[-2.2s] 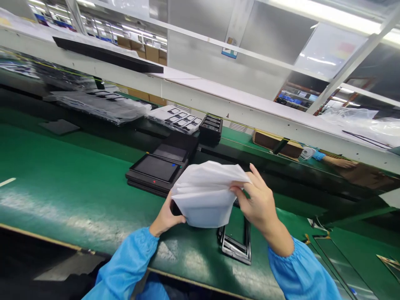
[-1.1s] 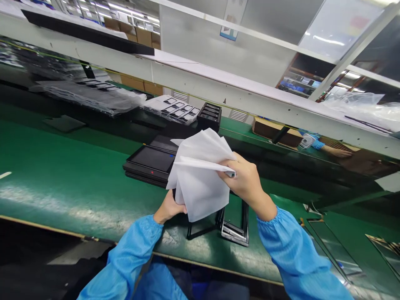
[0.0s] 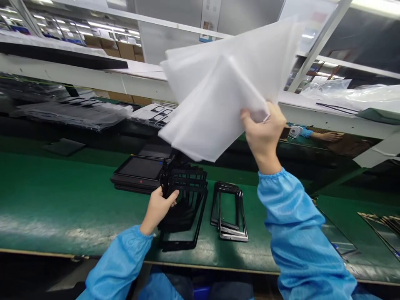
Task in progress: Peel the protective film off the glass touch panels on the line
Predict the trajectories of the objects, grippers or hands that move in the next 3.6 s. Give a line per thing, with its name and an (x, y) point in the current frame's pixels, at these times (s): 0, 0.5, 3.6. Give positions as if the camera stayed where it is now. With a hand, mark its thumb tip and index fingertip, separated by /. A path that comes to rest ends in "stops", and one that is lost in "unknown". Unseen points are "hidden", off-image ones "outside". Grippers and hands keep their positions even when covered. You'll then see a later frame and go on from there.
bunch of white foam sheets: (225, 92) (302, 149) (185, 194)
stack of black plastic frames: (182, 204) (184, 186) hidden
dark flat tablet panel: (65, 147) (65, 147) (66, 175)
left hand: (180, 192)/(173, 196) (185, 162)/(181, 161) (76, 189)/(73, 184)
right hand: (245, 111)/(249, 116) (311, 166)/(318, 169) (182, 176)/(189, 171)

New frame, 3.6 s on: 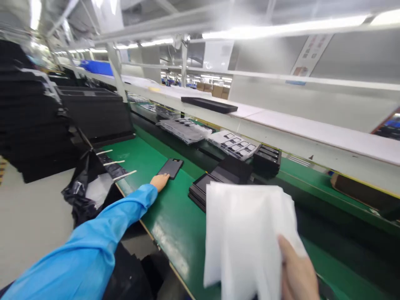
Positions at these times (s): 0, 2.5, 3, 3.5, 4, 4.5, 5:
bunch of white foam sheets: (250, 238) hidden (91, 189) (87, 195) (87, 195) hidden hidden
right hand: (271, 225)/(274, 220) (145, 295)/(136, 279) (178, 262)/(162, 247) (167, 259)/(152, 244) outside/(168, 271) outside outside

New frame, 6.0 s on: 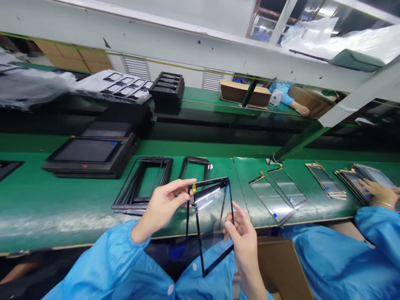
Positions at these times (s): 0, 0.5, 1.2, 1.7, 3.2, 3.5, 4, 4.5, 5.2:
black plastic tablet frame: (206, 212) (208, 212) (209, 217) (212, 222) (196, 232) (198, 227) (197, 232) (199, 236) (191, 241)
glass touch panel: (214, 227) (215, 229) (212, 223) (209, 221) (195, 230) (199, 224) (199, 228) (195, 234) (188, 238)
left hand: (192, 194)/(196, 181) (193, 195)/(197, 182) (194, 197)/(197, 184) (193, 197)/(195, 182) (187, 211)/(191, 195) (181, 205)/(178, 193) (182, 207)/(177, 196) (194, 213)/(200, 204) (198, 219)/(204, 222)
right hand: (228, 220)/(232, 204) (228, 222)/(232, 206) (225, 220)/(233, 205) (223, 221)/(231, 204) (230, 211)/(220, 216) (241, 207)/(233, 213) (242, 210)/(235, 217) (230, 219)/(228, 215) (224, 219)/(221, 215)

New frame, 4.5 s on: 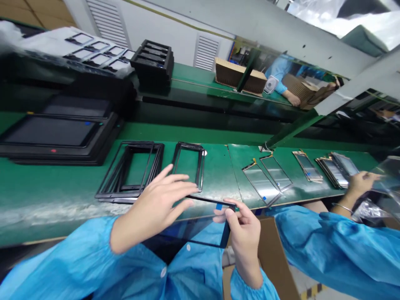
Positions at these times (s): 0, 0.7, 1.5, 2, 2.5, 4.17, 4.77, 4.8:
black plastic tablet frame: (194, 222) (186, 226) (187, 223) (196, 223) (195, 208) hidden (92, 87) (92, 87)
glass touch panel: (194, 222) (186, 226) (187, 223) (196, 223) (195, 208) hidden (92, 86) (92, 86)
glass touch panel: (261, 183) (261, 183) (261, 183) (261, 183) (261, 183) (261, 183) (240, 200) (241, 201)
left hand: (189, 200)/(195, 191) (194, 206)/(200, 208) (189, 192)/(194, 189) (191, 199)/(195, 183) (176, 188)/(173, 179) unknown
right hand: (227, 204)/(223, 200) (220, 205)/(217, 201) (226, 193)/(213, 196) (224, 194)/(212, 208) (238, 194)/(226, 186) (239, 187)/(239, 185) (237, 216)/(237, 207) (240, 217)/(240, 209)

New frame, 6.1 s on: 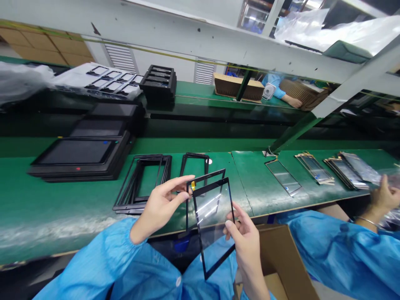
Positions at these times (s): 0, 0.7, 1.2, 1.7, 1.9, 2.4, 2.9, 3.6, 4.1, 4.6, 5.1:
black plastic tablet frame: (205, 204) (207, 214) (209, 217) (210, 218) (210, 217) (210, 233) (213, 238) (211, 220) (204, 230) (205, 230) (211, 231)
glass touch panel: (216, 227) (212, 221) (212, 221) (211, 219) (210, 218) (210, 233) (213, 238) (211, 220) (204, 230) (205, 230) (211, 231)
left hand: (189, 193)/(193, 178) (192, 198)/(194, 182) (192, 197)/(193, 181) (192, 197)/(194, 180) (193, 195)/(193, 179) (193, 208)/(195, 195) (206, 226)/(219, 205) (191, 204)/(185, 189) (206, 209)/(211, 211) (206, 205)/(211, 204) (206, 215)/(209, 192)
right hand: (228, 219)/(231, 204) (223, 220)/(231, 203) (224, 221)/(231, 204) (224, 220)/(231, 204) (224, 221)/(231, 204) (234, 203)/(231, 197) (225, 214)/(218, 211) (252, 209)/(240, 209) (237, 216)/(234, 213) (239, 204)/(225, 204) (228, 206)/(220, 218)

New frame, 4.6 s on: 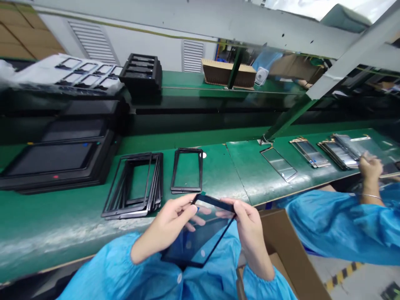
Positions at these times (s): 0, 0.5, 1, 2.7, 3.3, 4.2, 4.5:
black plastic tablet frame: (199, 231) (207, 231) (206, 215) (34, 161) stops
glass touch panel: (199, 231) (207, 231) (206, 215) (34, 160) stops
glass touch panel: (278, 164) (278, 164) (278, 164) hidden (247, 208) (203, 223) (203, 220)
black plastic tablet frame: (128, 185) (128, 185) (128, 185) (128, 185) (128, 185) (198, 216) (201, 216)
left hand: (199, 203)/(205, 200) (200, 213)/(202, 188) (184, 198)/(182, 186) (86, 169)/(92, 156) (110, 160)/(111, 149) (177, 201)/(180, 187) (179, 199)/(181, 183)
right hand: (234, 198)/(220, 198) (223, 201)/(215, 214) (244, 203)/(237, 196) unknown

